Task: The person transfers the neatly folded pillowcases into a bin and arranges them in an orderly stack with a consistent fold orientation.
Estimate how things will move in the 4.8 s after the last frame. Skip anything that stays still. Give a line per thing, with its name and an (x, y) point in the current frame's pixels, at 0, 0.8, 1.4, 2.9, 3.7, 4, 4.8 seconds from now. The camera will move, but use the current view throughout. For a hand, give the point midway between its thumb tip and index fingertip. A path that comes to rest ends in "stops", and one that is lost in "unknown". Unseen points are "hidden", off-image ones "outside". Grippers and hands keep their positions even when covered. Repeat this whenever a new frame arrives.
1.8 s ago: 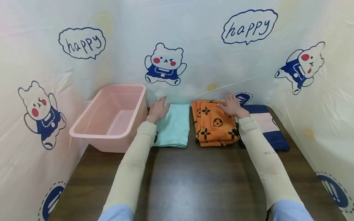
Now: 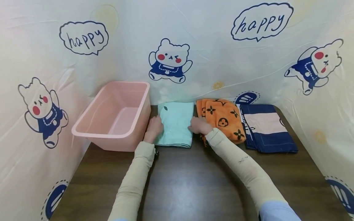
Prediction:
right hand: (186, 129) (186, 129) (186, 122) (188, 121) (189, 121) (188, 120) (192, 119)

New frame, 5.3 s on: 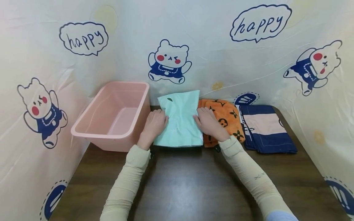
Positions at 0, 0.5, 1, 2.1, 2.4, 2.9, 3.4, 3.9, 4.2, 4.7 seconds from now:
mint green folded pillowcase: (180, 120) (180, 119) (179, 118) (176, 111) (178, 111) (178, 109) (175, 107) (169, 106) (166, 105) (162, 101)
left hand: (159, 117) (159, 116) (158, 113) (154, 108) (157, 109) (156, 108) (152, 107) (147, 102) (143, 101) (138, 98)
right hand: (191, 118) (191, 116) (190, 114) (187, 107) (190, 106) (189, 104) (185, 100) (181, 98) (177, 97) (172, 93)

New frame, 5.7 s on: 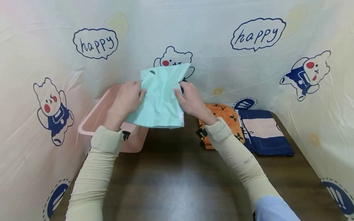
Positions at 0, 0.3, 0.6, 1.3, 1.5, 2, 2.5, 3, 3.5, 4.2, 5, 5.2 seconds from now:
mint green folded pillowcase: (160, 97) (157, 95) (155, 95) (149, 93) (147, 91) (138, 88) (129, 85) (117, 82) (109, 81) (103, 82) (110, 97) (112, 99)
left hand: (136, 90) (134, 89) (132, 90) (125, 88) (123, 86) (115, 81) (104, 76) (93, 71) (83, 67) (76, 69) (86, 86) (88, 89)
right hand: (170, 90) (168, 89) (168, 90) (161, 86) (159, 85) (152, 83) (143, 80) (131, 77) (123, 78) (118, 81) (123, 98) (123, 100)

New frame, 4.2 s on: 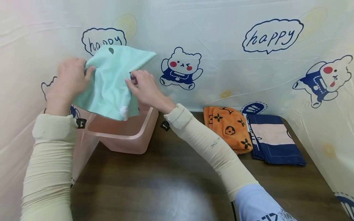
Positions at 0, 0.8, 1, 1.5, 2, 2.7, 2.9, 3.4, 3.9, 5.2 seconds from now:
mint green folded pillowcase: (110, 82) (116, 98) (118, 100) (121, 102) (123, 106) (124, 111) (124, 111) (125, 111) (125, 112) (133, 120)
left hand: (83, 69) (93, 86) (95, 89) (99, 94) (101, 98) (103, 100) (103, 100) (104, 99) (104, 102) (124, 107)
right hand: (124, 83) (129, 99) (129, 101) (133, 104) (135, 107) (137, 110) (137, 110) (137, 109) (135, 110) (164, 116)

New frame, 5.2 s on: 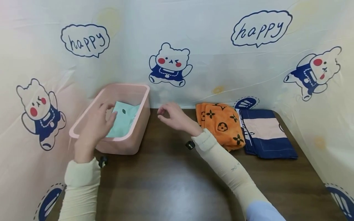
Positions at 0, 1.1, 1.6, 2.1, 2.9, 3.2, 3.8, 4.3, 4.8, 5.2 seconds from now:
orange patterned folded pillowcase: (220, 126) (220, 126) (221, 127) (220, 127) (215, 130) stops
left hand: (110, 108) (186, 131) (196, 128) (202, 129) (196, 133) (197, 134) (197, 132) (197, 134) stops
right hand: (153, 116) (221, 122) (232, 127) (228, 129) (224, 132) (217, 130) (220, 132) (221, 135) stops

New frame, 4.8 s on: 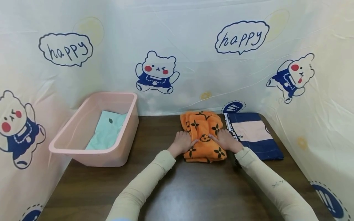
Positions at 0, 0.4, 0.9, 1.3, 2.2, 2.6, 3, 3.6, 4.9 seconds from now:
orange patterned folded pillowcase: (203, 136) (202, 137) (201, 137) (201, 138) (201, 138) (200, 140) (198, 141) (195, 141) (187, 139)
left hand: (187, 142) (185, 140) (187, 142) (182, 141) (183, 143) (182, 144) (179, 143) (176, 142) (167, 140)
right hand: (211, 140) (210, 140) (209, 139) (210, 141) (209, 141) (206, 140) (204, 139) (201, 139) (195, 138)

